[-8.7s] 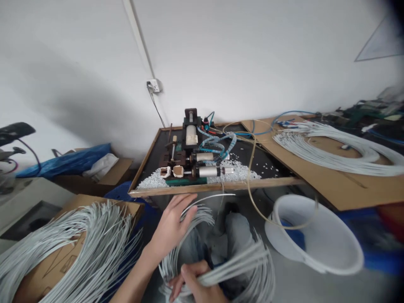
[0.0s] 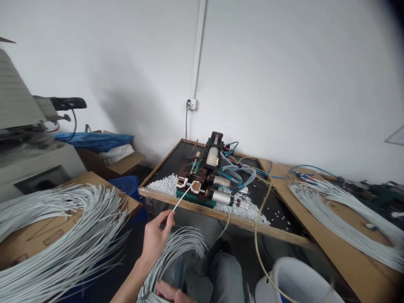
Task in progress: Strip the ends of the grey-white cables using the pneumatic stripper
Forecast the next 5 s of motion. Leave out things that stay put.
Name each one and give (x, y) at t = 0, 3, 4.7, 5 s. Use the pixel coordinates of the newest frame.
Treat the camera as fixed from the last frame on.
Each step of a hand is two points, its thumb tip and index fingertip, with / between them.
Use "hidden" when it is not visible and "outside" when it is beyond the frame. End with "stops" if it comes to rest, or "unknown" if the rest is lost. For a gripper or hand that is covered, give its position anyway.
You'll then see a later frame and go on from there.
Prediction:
single grey-white cable: hidden (187, 220) (182, 194) (181, 193)
left hand: (173, 214)/(176, 214) (190, 221)/(195, 228) (184, 193)/(188, 194) (185, 193)/(188, 195)

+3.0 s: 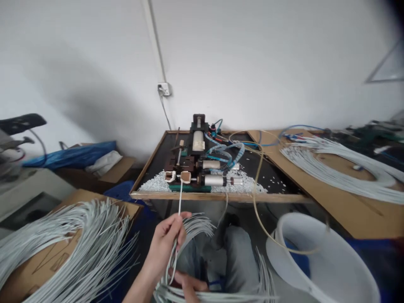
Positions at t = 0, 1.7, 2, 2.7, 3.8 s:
single grey-white cable: (179, 215) (172, 189) (172, 189) (172, 189) (205, 243)
left hand: (182, 215)/(191, 219) (174, 188)/(179, 188) (175, 188)/(180, 188) (175, 187)/(180, 188) (205, 249)/(210, 243)

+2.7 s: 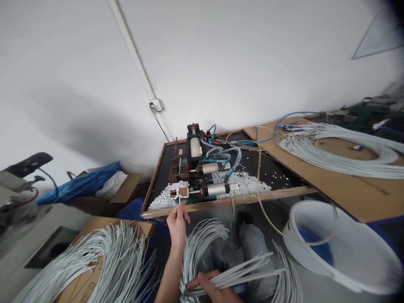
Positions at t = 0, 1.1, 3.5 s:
single grey-white cable: (179, 205) (219, 254) hidden
left hand: (183, 203)/(187, 202) (220, 261)/(224, 253) (174, 238)/(178, 237)

